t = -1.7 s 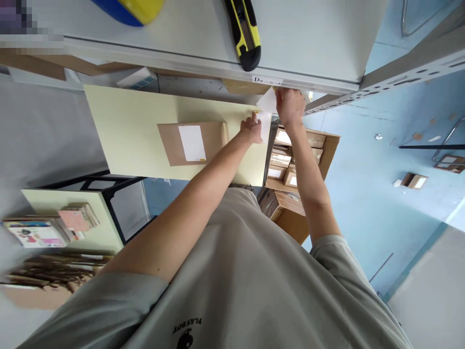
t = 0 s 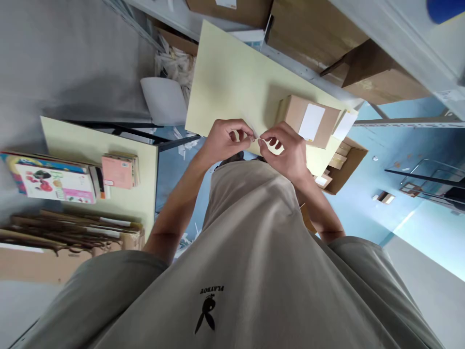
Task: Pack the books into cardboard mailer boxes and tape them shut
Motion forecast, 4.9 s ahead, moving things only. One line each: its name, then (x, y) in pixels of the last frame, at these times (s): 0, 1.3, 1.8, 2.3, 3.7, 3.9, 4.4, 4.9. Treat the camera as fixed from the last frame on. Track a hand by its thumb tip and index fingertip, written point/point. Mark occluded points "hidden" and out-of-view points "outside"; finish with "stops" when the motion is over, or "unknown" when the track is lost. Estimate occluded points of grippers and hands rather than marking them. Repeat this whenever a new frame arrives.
white shipping label: (256, 139) (270, 124) (277, 124) (303, 130) (307, 142) (310, 128) (306, 119) (303, 119)
right hand: (256, 140)/(257, 141) (272, 128)/(276, 136) (284, 127)/(284, 134) (326, 124)/(315, 131) (316, 145)/(315, 149) (317, 128)/(314, 134) (316, 116)/(311, 124) (310, 117)/(308, 124)

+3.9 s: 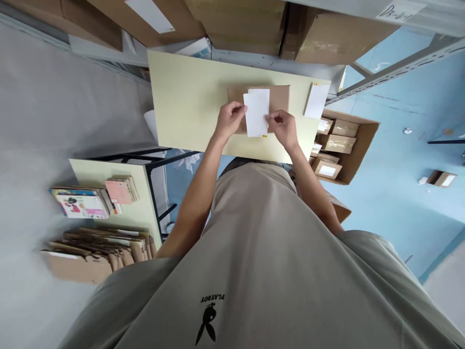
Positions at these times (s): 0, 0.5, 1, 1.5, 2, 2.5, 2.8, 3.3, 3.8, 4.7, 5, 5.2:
white shipping label: (256, 114) (260, 106) (260, 108) (261, 106) (261, 106) (262, 106) (261, 106) (261, 108) (261, 108) stops
left hand: (251, 103)/(244, 110) (255, 98)/(250, 100) (253, 99)/(251, 103) (254, 98)/(253, 101) (256, 95)/(255, 99) (256, 98)/(255, 100) (262, 92)/(254, 100) (258, 96)/(254, 103) (250, 101)/(251, 105) (250, 101)/(250, 104) (250, 106)/(248, 103) (252, 117)/(250, 106)
right hand: (260, 112)/(267, 120) (264, 99)/(270, 110) (264, 102)/(270, 111) (267, 104)/(271, 110) (266, 101)/(270, 109) (268, 103)/(271, 110) (265, 101)/(270, 109) (269, 104)/(271, 111) (268, 112)/(270, 110) (256, 94)/(261, 103) stops

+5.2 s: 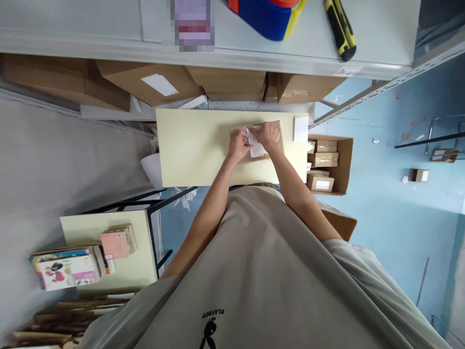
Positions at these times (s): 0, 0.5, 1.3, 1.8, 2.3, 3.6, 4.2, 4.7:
taped cardboard mailer box: (256, 141) (256, 141) (256, 141) (256, 142) (262, 168) (337, 148) stops
white shipping label: (256, 142) (258, 139) (258, 139) (256, 139) hidden (338, 146) stops
left hand: (252, 148)/(249, 140) (256, 156)/(255, 139) (256, 173)/(259, 155) (242, 169)/(239, 160) (241, 166)/(240, 171) unknown
right hand: (250, 129)/(259, 133) (261, 152)/(256, 141) (261, 162)/(261, 141) (274, 156)/(273, 152) (286, 163)/(285, 163) (367, 164)/(362, 164) (322, 165)/(313, 165) (193, 201)/(197, 190)

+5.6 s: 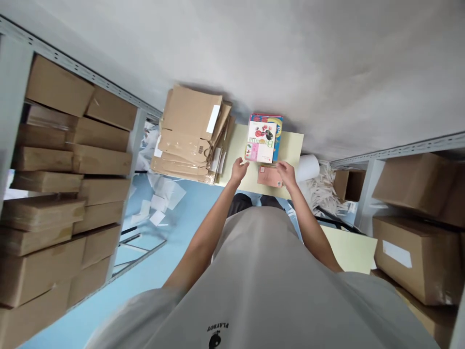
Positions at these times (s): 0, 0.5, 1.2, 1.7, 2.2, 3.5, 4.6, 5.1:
small pink book: (270, 176) (270, 176) (272, 180) (298, 220) (362, 284) (388, 339) outside (372, 341)
left hand: (250, 162)/(245, 158) (252, 157)/(248, 157) (254, 181)/(252, 179) (287, 204)/(289, 203) (353, 274)/(343, 258) (362, 331)/(359, 318) (370, 345)/(371, 320) (364, 317)/(360, 311)
right hand: (274, 162)/(274, 163) (270, 158)/(272, 156) (280, 182)/(285, 191) (298, 234)/(298, 235) (367, 310)/(364, 296) (379, 340)/(361, 311) outside/(373, 327) outside/(368, 332)

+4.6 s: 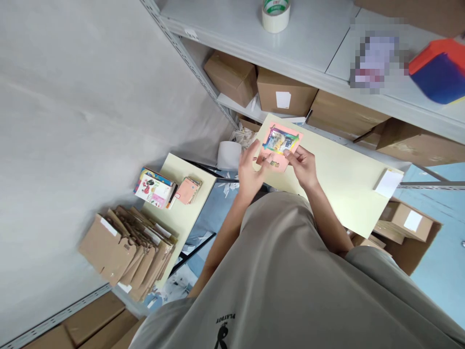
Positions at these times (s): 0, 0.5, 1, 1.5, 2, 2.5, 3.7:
small pink book: (280, 147) (274, 155) (264, 155) (273, 152) (276, 147) (272, 151) (272, 137)
left hand: (275, 158)/(269, 148) (262, 155)/(260, 156) (254, 155)/(254, 158) (271, 158)/(272, 148) (266, 151)/(262, 146) (265, 150)/(262, 153) (253, 156)/(248, 152)
right hand: (282, 151)/(278, 148) (281, 159)/(279, 154) (284, 153)/(288, 143) (271, 161)/(270, 150) (284, 149)/(286, 142) (282, 151)/(285, 154) (268, 151)/(270, 151)

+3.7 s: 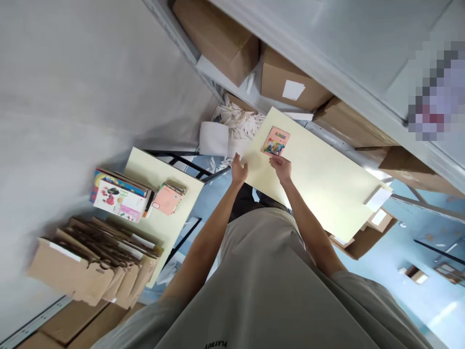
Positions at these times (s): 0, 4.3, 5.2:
small pink book: (275, 142) hidden (293, 166)
white foam wrapping sheet: hidden (264, 164) (326, 182)
left hand: (249, 160)/(243, 153) (219, 153)/(239, 141) (286, 166)/(288, 154)
right hand: (269, 159)/(271, 158) (302, 140)/(318, 140) (370, 222)/(360, 215)

